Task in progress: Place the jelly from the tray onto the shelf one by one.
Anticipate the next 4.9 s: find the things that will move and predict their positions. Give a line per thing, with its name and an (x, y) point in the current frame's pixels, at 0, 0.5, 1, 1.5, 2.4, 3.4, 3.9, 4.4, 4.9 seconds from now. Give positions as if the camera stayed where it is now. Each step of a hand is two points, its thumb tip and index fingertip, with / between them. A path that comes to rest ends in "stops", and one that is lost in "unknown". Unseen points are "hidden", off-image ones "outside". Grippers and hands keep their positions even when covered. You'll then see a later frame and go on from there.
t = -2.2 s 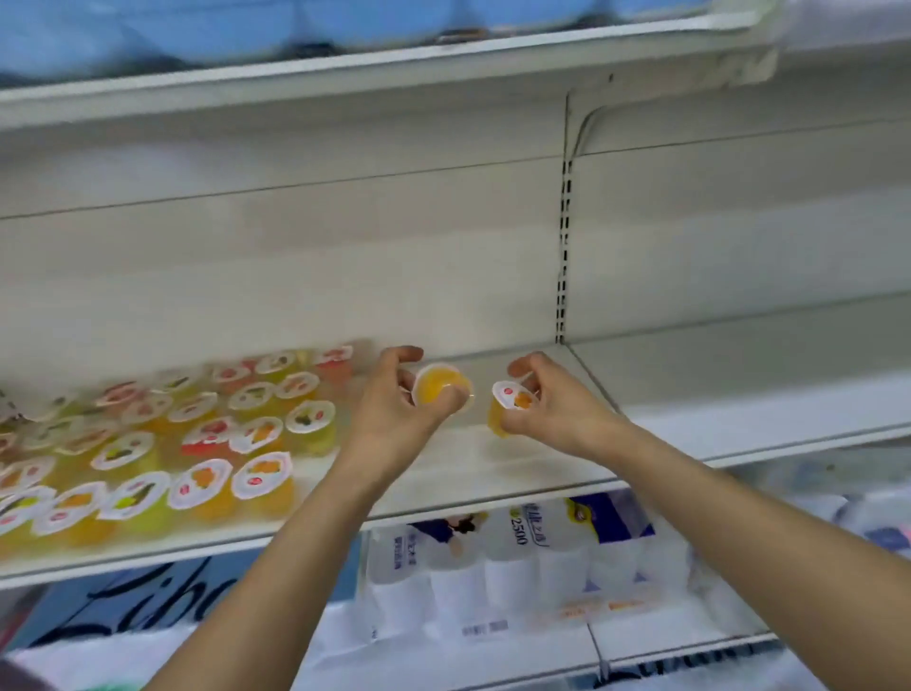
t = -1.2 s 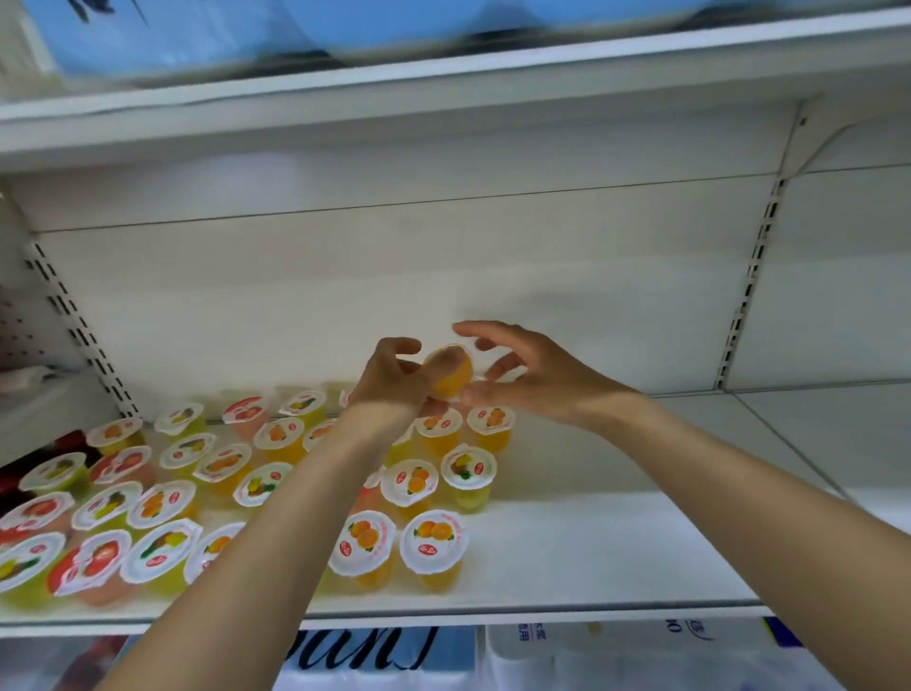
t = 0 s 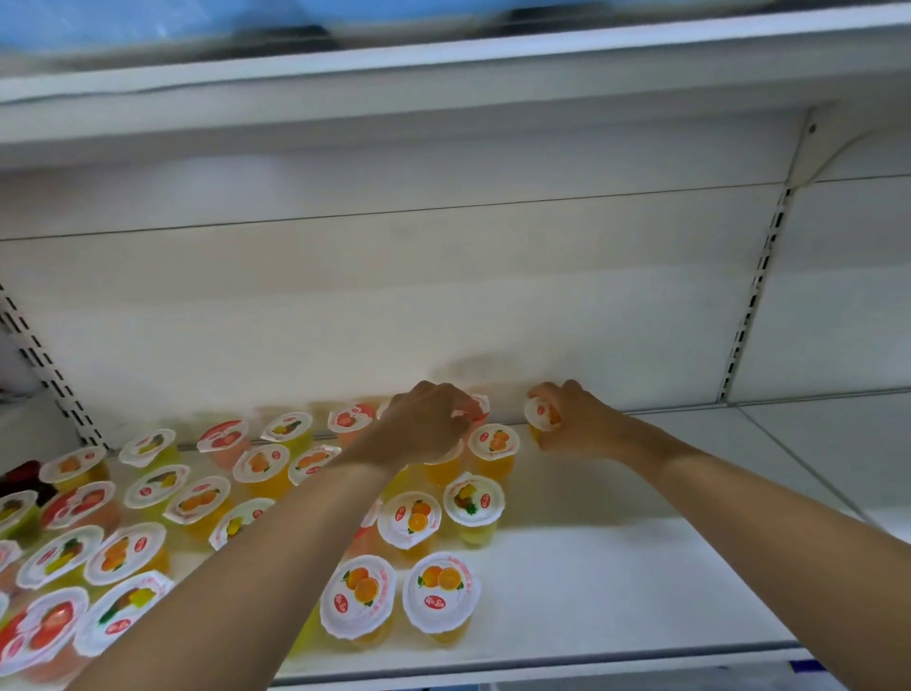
orange jelly cup: (542, 417) (517, 404) hidden hidden hidden hidden (518, 408) stops
green jelly cup: hidden hidden hidden hidden outside outside outside (662, 672) (408, 548)
orange jelly cup: hidden hidden hidden hidden hidden outside outside (709, 601) (546, 496)
left hand: (474, 411)/(481, 404) (459, 405)/(477, 398) (655, 440)/(646, 383) outside outside outside outside (685, 648)/(662, 571) (430, 513)/(398, 477)
right hand: (538, 439)/(531, 394) (506, 425)/(512, 392) (700, 466)/(688, 414) outside outside outside outside (687, 618)/(703, 574) (536, 507)/(547, 468)

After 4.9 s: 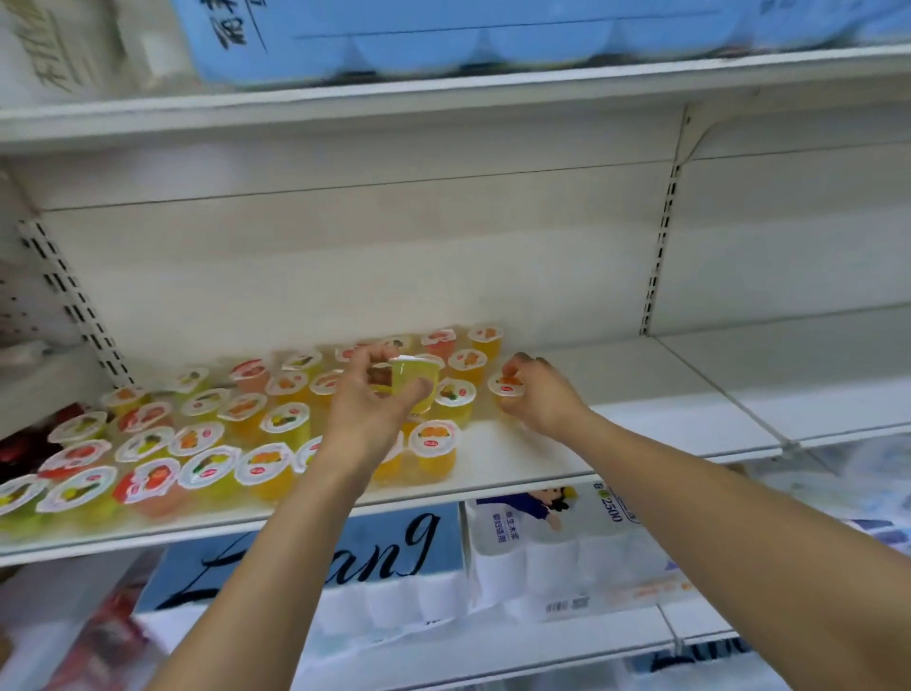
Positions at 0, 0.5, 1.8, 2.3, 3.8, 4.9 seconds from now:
green jelly cup: (416, 380) (441, 365) (489, 432) stops
pink strawberry jelly cup: outside outside outside outside outside (734, 372)
green jelly cup: outside outside outside outside outside (786, 373)
left hand: (427, 370)/(404, 351) (462, 361)/(419, 331) (661, 476)/(632, 417) outside outside (760, 372)/(720, 366)
right hand: (499, 395)/(507, 371) (478, 353)/(482, 329) (700, 464)/(691, 414) outside outside (780, 377)/(781, 358)

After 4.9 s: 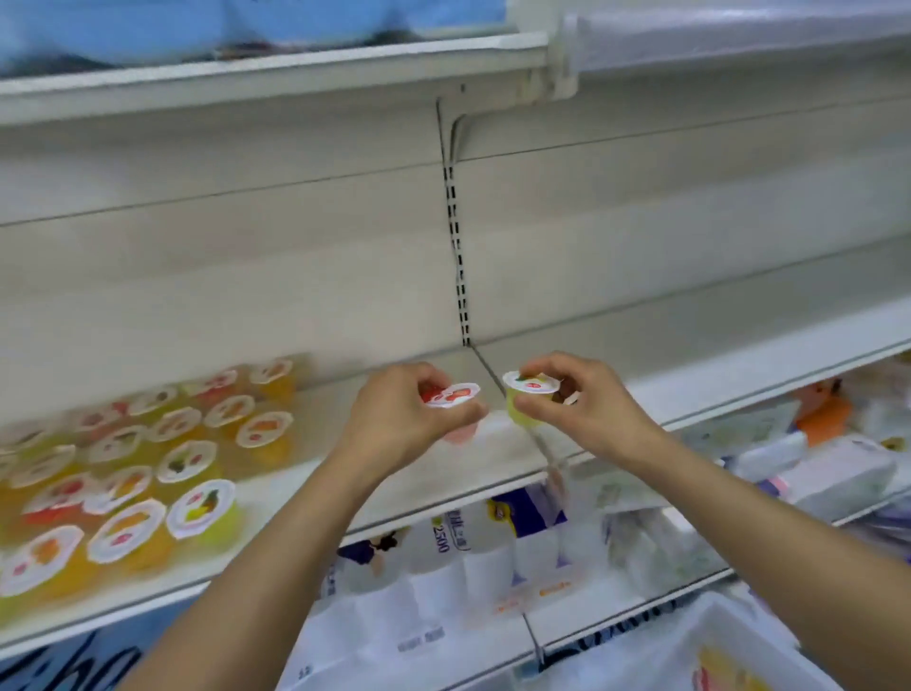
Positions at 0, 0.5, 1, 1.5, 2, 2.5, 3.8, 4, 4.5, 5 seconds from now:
pink strawberry jelly cup: (455, 409) (227, 371) (185, 372) (238, 375) (283, 469) (272, 480) stops
green jelly cup: (530, 395) (332, 400) (287, 393) stops
green jelly cup: hidden hidden hidden hidden hidden hidden outside outside outside (740, 668)
left hand: (484, 404)/(457, 398) (250, 357)/(230, 351) (206, 358)/(189, 344) (248, 370)/(229, 354) (222, 522)/(215, 477) (283, 457)/(268, 421) outside outside outside (751, 667)/(737, 642)
right hand: (516, 403)/(518, 382) (323, 417)/(325, 390) (286, 416)/(276, 381) (227, 400)/(226, 366) (258, 498)/(255, 452) (308, 459)/(307, 414) outside outside outside outside/(801, 684)

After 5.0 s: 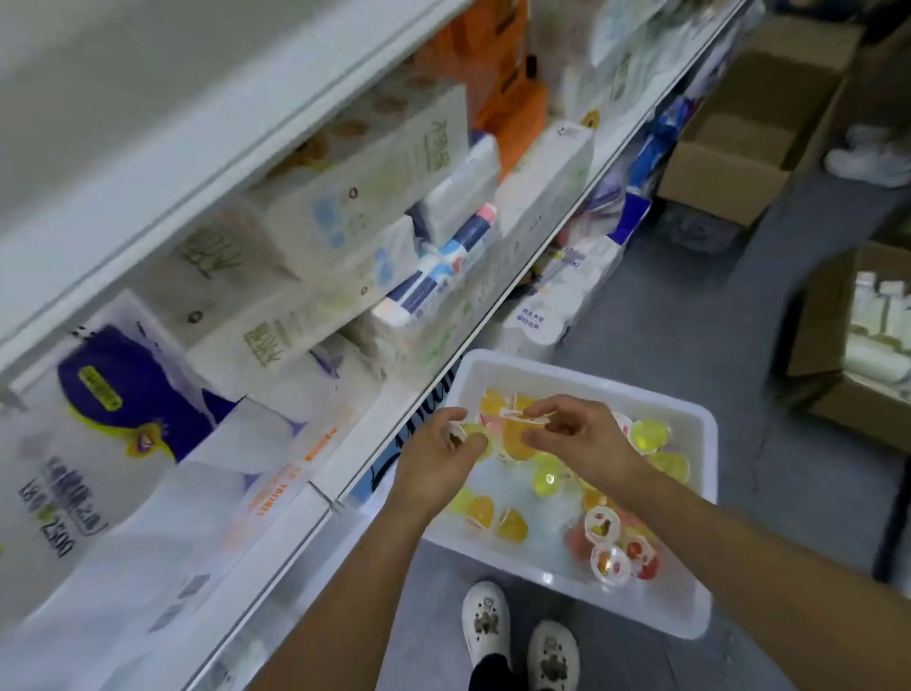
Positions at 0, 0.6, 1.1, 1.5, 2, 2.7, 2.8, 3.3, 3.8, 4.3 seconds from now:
green jelly cup: (474, 439) (184, 423) hidden hidden hidden outside outside outside stops
orange jelly cup: (521, 435) (329, 296) outside outside outside outside stops
left hand: (481, 434)/(470, 413) (185, 315)/(200, 347) unknown
right hand: (523, 438)/(524, 421) (304, 275)/(315, 283) outside outside outside outside outside outside outside (567, 450)/(555, 392)

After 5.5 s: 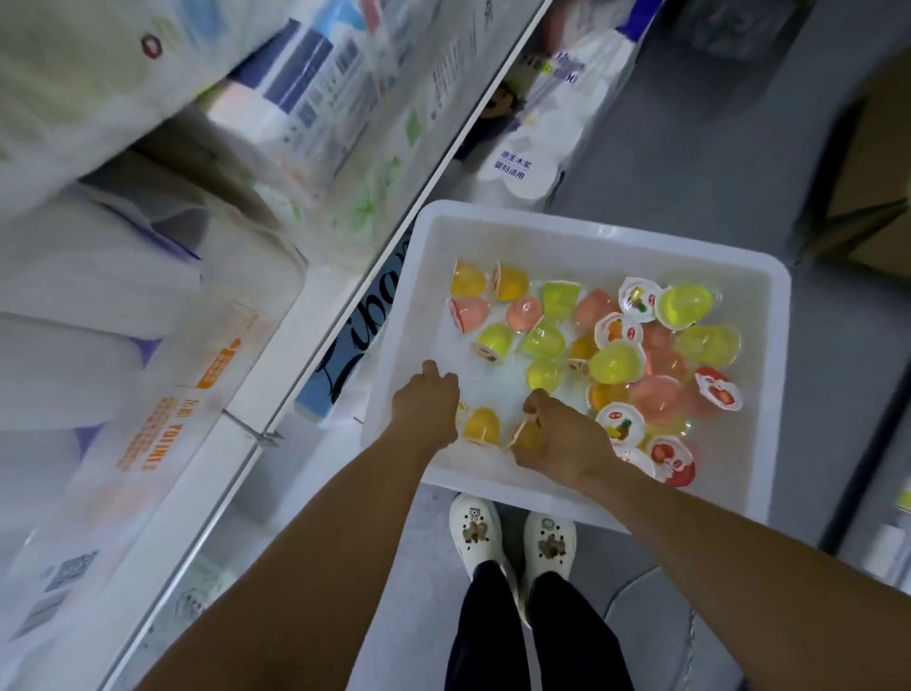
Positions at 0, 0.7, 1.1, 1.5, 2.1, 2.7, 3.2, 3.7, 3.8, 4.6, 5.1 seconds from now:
orange jelly cup: (528, 436) (368, 483) hidden hidden hidden hidden hidden hidden hidden hidden hidden
left hand: (447, 428)/(444, 389) (205, 520)/(115, 380) unknown
right hand: (513, 449)/(525, 407) (323, 462)/(372, 401) unknown

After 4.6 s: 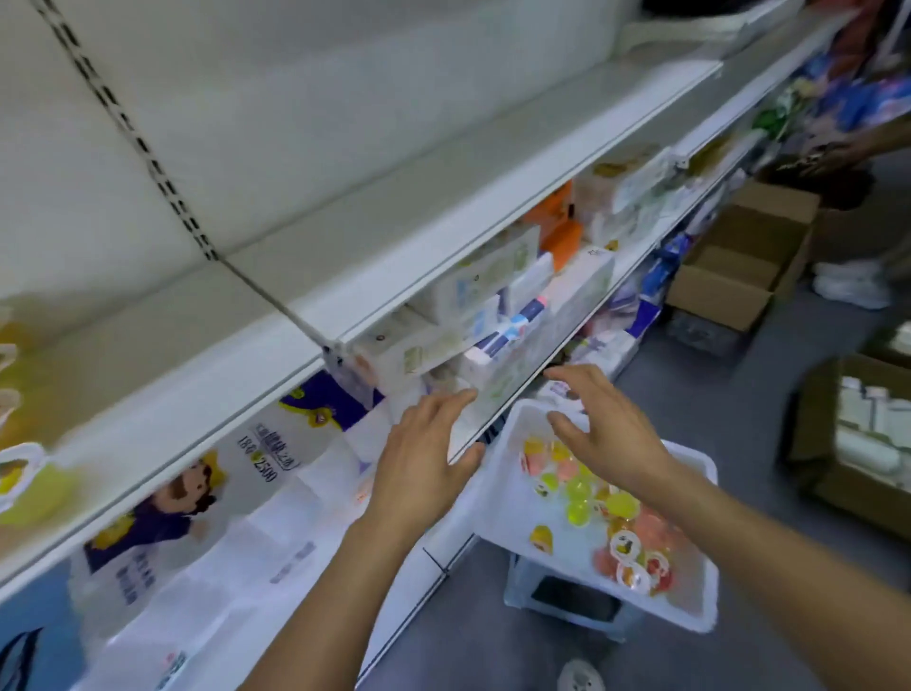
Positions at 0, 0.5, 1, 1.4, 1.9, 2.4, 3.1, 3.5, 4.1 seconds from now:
orange jelly cup: (541, 539) (541, 539) (548, 530) (560, 513) (514, 404) (348, 279) outside outside (53, 297)
green jelly cup: (621, 504) (618, 496) (616, 490) (616, 488) (570, 389) (407, 253) (97, 309) (71, 295) (14, 284)
left hand: (480, 444)/(474, 388) (568, 495)/(552, 480) (561, 536)/(532, 519) (572, 521)/(550, 506) (530, 407)/(515, 395) (377, 281)/(346, 268) outside outside outside
right hand: (553, 411)/(546, 370) (624, 513)/(615, 487) (633, 503)/(616, 480) (612, 499)/(618, 472) (557, 412)/(566, 394) (395, 275)/(406, 249) (104, 332)/(84, 293) (74, 318)/(51, 273) (57, 329)/(30, 280)

